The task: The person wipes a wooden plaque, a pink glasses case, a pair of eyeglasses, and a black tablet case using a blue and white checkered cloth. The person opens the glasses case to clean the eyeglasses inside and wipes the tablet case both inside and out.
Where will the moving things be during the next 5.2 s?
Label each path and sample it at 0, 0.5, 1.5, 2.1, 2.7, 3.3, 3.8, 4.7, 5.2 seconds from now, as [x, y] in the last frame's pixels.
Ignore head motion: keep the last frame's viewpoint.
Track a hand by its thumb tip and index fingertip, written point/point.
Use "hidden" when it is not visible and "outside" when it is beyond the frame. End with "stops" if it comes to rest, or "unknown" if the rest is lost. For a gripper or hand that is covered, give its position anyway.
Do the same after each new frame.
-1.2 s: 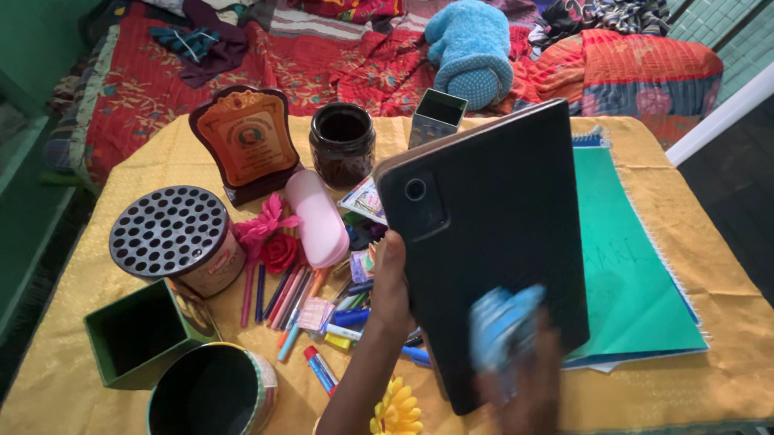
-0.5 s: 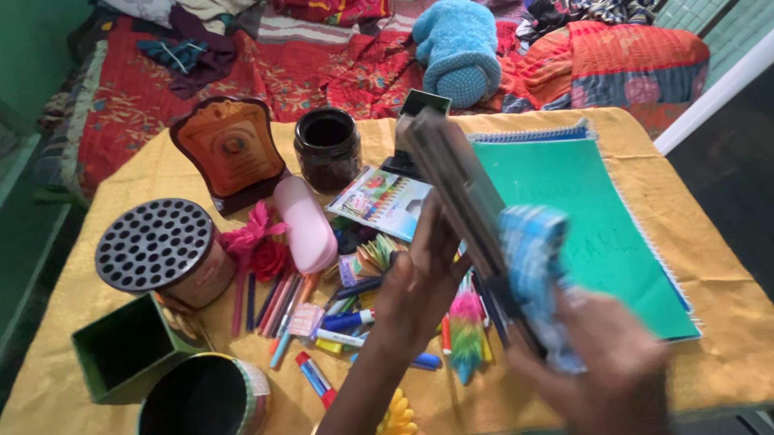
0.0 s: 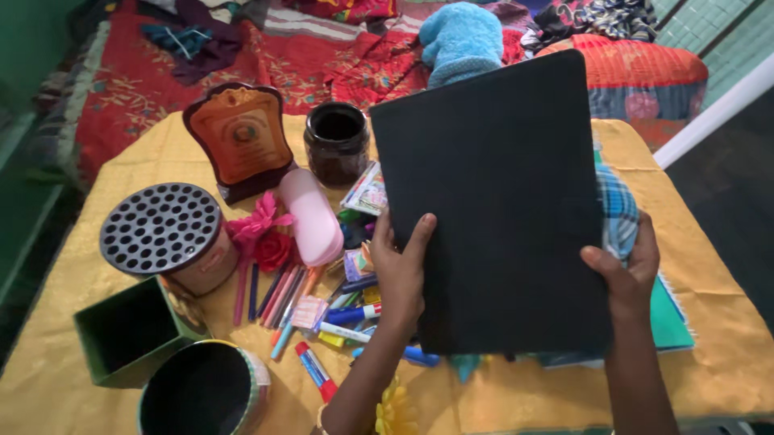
tablet in black folio case: [493, 211] [466, 211] [487, 245] [454, 264] [428, 270] stops
blue and white checkered cloth: [617, 211] [570, 189] [579, 190] [600, 213] [610, 218] [386, 216] [374, 208] [384, 191] [473, 295]
left hand: [431, 215]/[413, 196] [409, 219]/[389, 200] [560, 283]/[467, 191] [302, 244]/[331, 241] [271, 248]/[295, 239] [272, 253]/[313, 248] [275, 258]/[313, 248] [270, 261]/[311, 254] [265, 259]/[307, 252]
right hand: [588, 250]/[608, 214] [562, 215]/[574, 201] [598, 230]/[599, 223] [619, 240]/[621, 236] [601, 227]/[631, 208] [380, 220]/[387, 167] [376, 216]/[378, 170] [403, 209]/[389, 162] [474, 321]/[459, 283]

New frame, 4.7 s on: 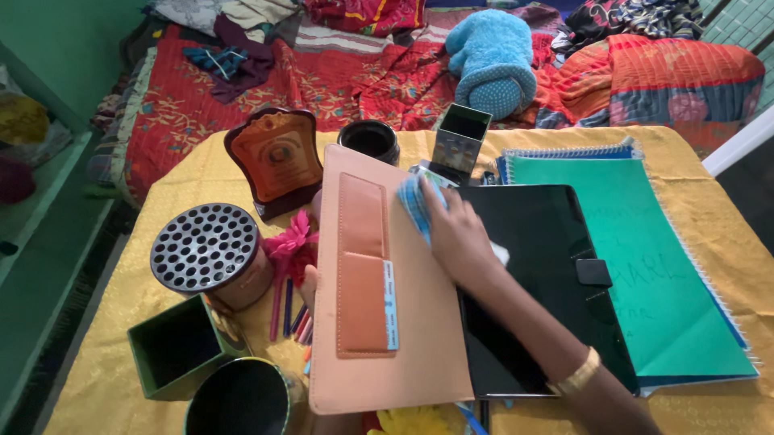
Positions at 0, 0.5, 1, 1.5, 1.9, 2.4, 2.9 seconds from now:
blue and white checkered cloth: [420, 208] [512, 318] [495, 252] [543, 197] [479, 212] [496, 282] [523, 307]
right hand: [438, 226]/[425, 179] [513, 346]/[497, 305] [488, 270]/[470, 248] [528, 200]/[530, 174] [465, 222]/[463, 192] [491, 304]/[472, 274] [524, 332]/[504, 302]

